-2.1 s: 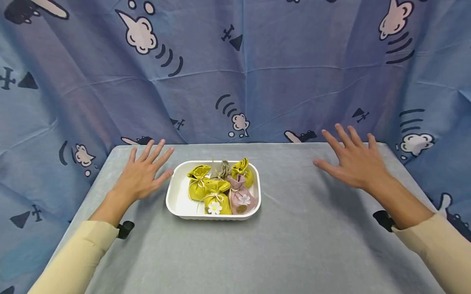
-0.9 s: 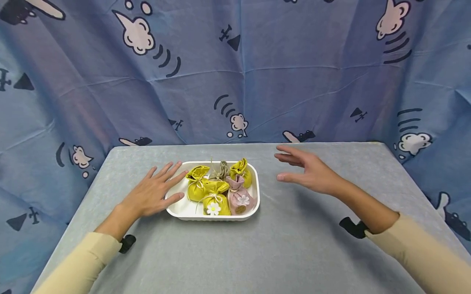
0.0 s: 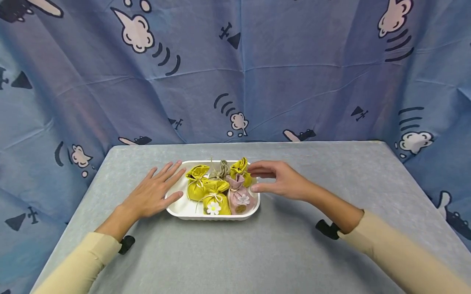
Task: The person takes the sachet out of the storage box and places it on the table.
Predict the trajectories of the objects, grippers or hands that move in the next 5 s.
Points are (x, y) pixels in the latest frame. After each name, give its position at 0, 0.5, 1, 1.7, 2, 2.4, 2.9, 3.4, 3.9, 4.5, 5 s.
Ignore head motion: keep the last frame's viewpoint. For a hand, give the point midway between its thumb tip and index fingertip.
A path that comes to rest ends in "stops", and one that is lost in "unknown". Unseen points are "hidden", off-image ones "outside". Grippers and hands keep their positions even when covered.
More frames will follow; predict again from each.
pink sachet with flower: (240, 198) (240, 198) (240, 198) (240, 199) (239, 199) (239, 199) (240, 189) (246, 174) (270, 163) (286, 161) (288, 166)
right hand: (256, 178) (248, 182) (241, 185) (239, 187) (240, 187) (241, 186) (245, 173) (255, 159) (281, 146) (298, 144) (303, 151)

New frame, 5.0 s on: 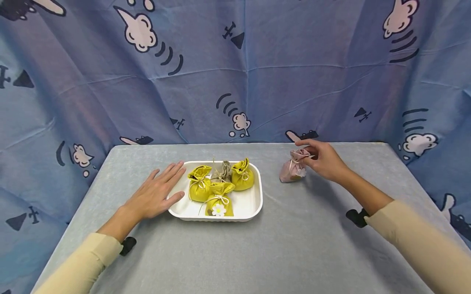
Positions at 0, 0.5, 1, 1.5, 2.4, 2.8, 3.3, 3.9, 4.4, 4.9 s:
pink sachet with flower: (294, 168) (291, 166) (285, 163) stops
right hand: (306, 152) (306, 151) (293, 146) (271, 154) (247, 167) (248, 169) (247, 169) (247, 167) (248, 165) (254, 158)

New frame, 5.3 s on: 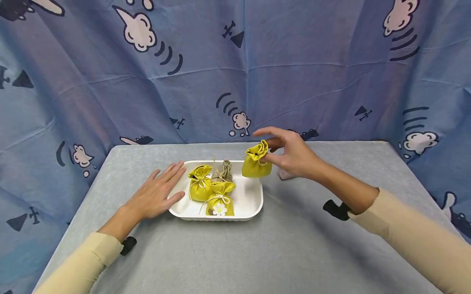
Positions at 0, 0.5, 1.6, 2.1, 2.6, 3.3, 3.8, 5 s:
small yellow sachet: (257, 162) (275, 159) (272, 171) stops
right hand: (265, 148) (282, 145) (282, 158) (279, 156) (270, 155) (245, 175) (235, 186) (228, 189)

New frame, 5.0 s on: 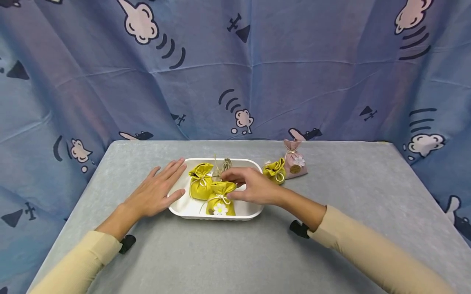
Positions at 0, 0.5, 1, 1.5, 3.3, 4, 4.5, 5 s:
yellow sachet with white flower: (221, 200) (221, 201) (223, 203) (228, 203) (299, 146) (321, 155) (322, 165) (323, 171)
right hand: (231, 188) (228, 191) (226, 196) (229, 193) (305, 128) (327, 139) (328, 149) (327, 156)

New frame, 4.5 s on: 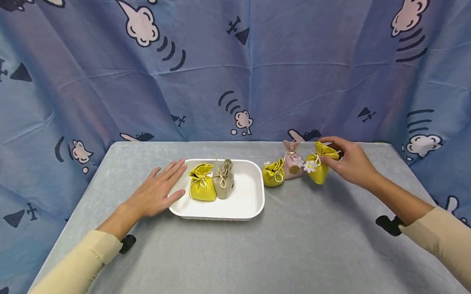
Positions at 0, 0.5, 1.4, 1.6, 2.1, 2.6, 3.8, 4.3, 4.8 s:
right hand: (327, 150) (326, 156) (308, 147) (298, 147) (268, 152) (247, 158) (229, 168) stops

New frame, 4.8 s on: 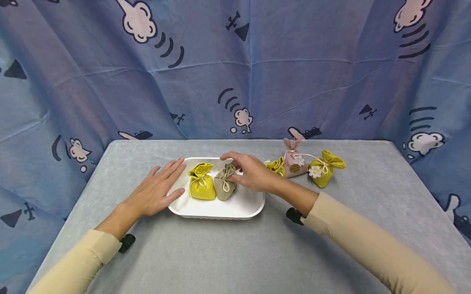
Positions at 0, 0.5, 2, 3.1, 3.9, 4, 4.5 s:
gray-beige sachet: (225, 183) (231, 183) (278, 165) (308, 184) (308, 188) (308, 188) (313, 185)
right hand: (231, 169) (231, 167) (286, 142) (315, 164) (313, 169) (312, 168) (291, 158)

